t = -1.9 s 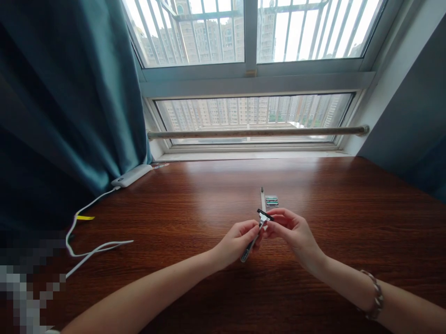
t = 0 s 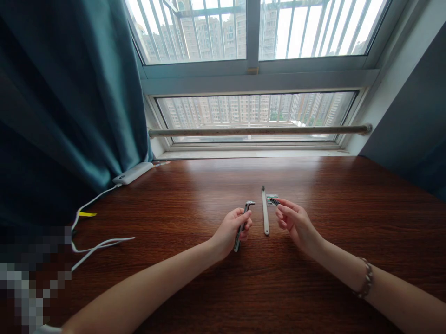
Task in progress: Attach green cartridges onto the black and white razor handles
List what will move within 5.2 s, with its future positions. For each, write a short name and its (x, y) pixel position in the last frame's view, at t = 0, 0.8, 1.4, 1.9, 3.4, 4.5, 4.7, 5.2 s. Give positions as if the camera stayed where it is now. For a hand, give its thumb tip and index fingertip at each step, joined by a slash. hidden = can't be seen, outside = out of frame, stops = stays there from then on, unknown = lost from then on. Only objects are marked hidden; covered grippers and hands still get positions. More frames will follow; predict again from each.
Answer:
black and white razor handle: (241, 226) (238, 216) (242, 218) (243, 218) (244, 219) (240, 217) stops
green razor cartridge: (275, 202) (276, 212) stops
white toothbrush: (266, 210) (266, 210) (266, 209) (263, 209) (281, 195) (267, 206) (270, 205) (270, 204)
left hand: (251, 211)/(248, 220) (240, 202)/(246, 209) (244, 205)/(249, 211) (247, 207)/(252, 213) (248, 211)/(252, 215) (243, 206)/(249, 210) stops
right hand: (279, 207)/(273, 201) (283, 217)/(273, 205) (275, 225)/(273, 223) (272, 228)/(276, 228) (283, 209)/(282, 214) (277, 211)/(274, 207) stops

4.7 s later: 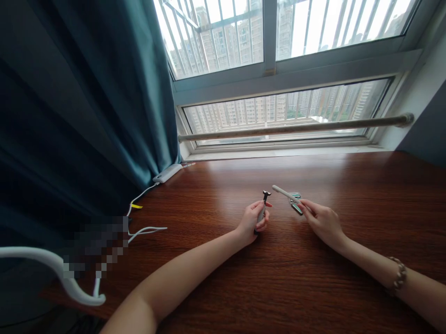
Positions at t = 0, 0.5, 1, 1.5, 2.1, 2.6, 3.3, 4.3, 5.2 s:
white toothbrush: (293, 199) (293, 198) (287, 203) (287, 205) (287, 202) (294, 198) (291, 199) (287, 200) (293, 198)
left hand: (265, 201)/(271, 205) (265, 201)/(271, 205) (264, 202)/(272, 205) (266, 203)/(268, 207) (267, 204)/(266, 203) (269, 207)/(267, 204) (272, 209)/(269, 208) (269, 207)/(266, 204) (267, 205)/(264, 202)

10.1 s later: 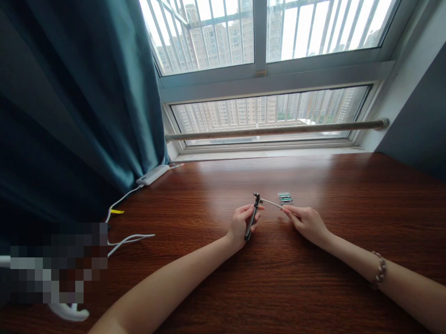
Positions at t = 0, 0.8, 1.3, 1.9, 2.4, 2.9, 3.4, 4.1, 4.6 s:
green razor cartridge: (287, 209) (287, 209) (287, 209) (287, 209) (287, 209) (287, 209) (289, 209) (289, 210) (278, 228)
white toothbrush: (279, 207) (287, 196) (285, 199) (286, 198) (276, 209) (250, 237) (251, 241) (259, 241) (262, 253)
left hand: (255, 205)/(263, 209) (251, 201)/(251, 204) (251, 204)/(250, 205) (251, 206)/(248, 196) (256, 203)/(252, 197) (254, 206)/(251, 227) (262, 211)/(253, 233) (264, 212)/(261, 232) (277, 226)/(276, 239)
right hand: (286, 211)/(282, 211) (296, 201)/(290, 206) (290, 206)/(287, 200) (293, 204)/(286, 203) (285, 215)/(279, 213) (287, 214)/(282, 210) (289, 216)/(284, 205) (286, 216)/(290, 206) (275, 241)/(277, 225)

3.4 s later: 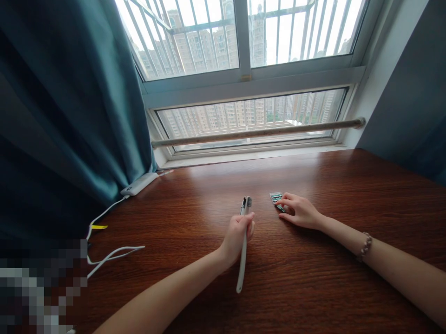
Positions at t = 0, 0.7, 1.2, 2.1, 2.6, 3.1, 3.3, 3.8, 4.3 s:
green razor cartridge: (281, 209) (281, 209) (271, 228) (270, 221) (276, 212) stops
white toothbrush: (245, 244) (253, 244) (256, 256) (254, 250) (259, 251) (255, 244) (260, 251) stops
left hand: (254, 213)/(247, 236) (256, 213)/(255, 234) (269, 227)/(269, 239) (265, 221)/(269, 233) (270, 228)/(273, 238) (265, 222)/(268, 232) (273, 230)/(275, 242) stops
right hand: (281, 215)/(276, 205) (279, 216)/(283, 205) (268, 242)/(270, 225) (273, 230)/(266, 217) (282, 216)/(270, 208) (281, 215)/(270, 208) (279, 217)/(269, 210) (281, 214)/(271, 210) (281, 214)/(271, 210)

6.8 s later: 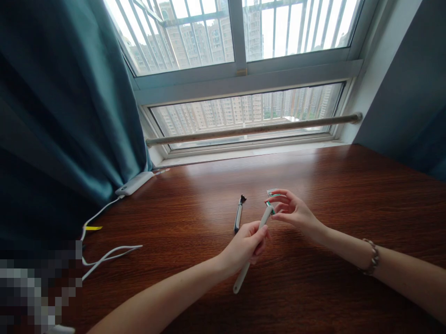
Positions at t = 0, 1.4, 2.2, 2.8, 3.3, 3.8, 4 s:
left hand: (268, 227)/(269, 239) (268, 225)/(271, 239) (262, 219)/(264, 231) (260, 217)/(263, 229) (263, 221)/(266, 232) stops
right hand: (274, 218)/(274, 196) (273, 215)/(268, 200) (274, 218)/(271, 197) (274, 213)/(271, 205) (275, 209)/(269, 206) (276, 211)/(270, 206) (274, 213)/(268, 204)

